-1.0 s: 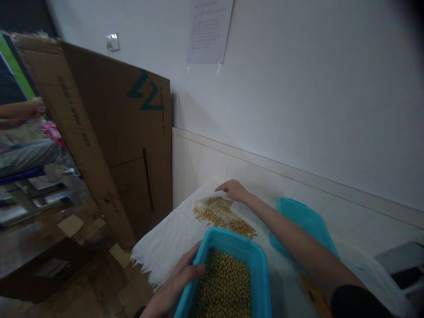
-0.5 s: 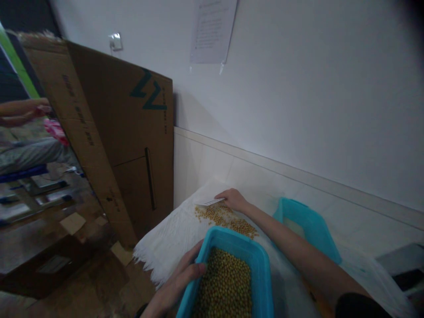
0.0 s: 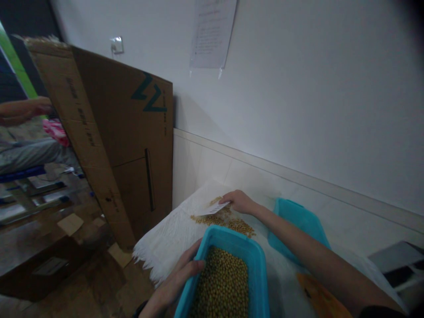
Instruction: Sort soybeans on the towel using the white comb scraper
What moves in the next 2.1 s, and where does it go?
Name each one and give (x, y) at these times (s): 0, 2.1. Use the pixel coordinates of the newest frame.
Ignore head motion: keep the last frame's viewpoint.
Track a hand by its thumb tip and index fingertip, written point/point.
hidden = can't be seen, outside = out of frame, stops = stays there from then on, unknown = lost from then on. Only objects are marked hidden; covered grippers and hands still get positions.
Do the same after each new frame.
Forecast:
teal tub of soybeans: (224, 274) outside
white comb scraper: (212, 209) (229, 219)
left hand: (201, 260)/(213, 235) outside
right hand: (231, 204)/(217, 204) (245, 226)/(238, 218)

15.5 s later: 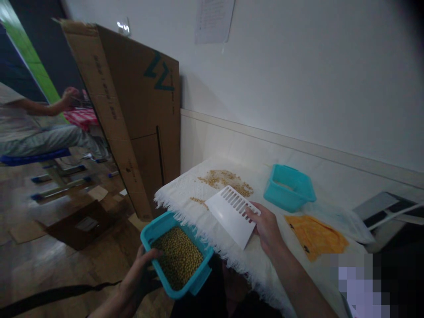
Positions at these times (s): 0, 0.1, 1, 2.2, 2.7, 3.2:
white comb scraper: (231, 215) (231, 215) (217, 223) (225, 213) (216, 209) (232, 202)
right hand: (243, 207)/(244, 205) (241, 207)/(243, 204) (226, 213)/(227, 210) (233, 203)/(237, 202) (224, 199)/(227, 198) (240, 192)/(243, 191)

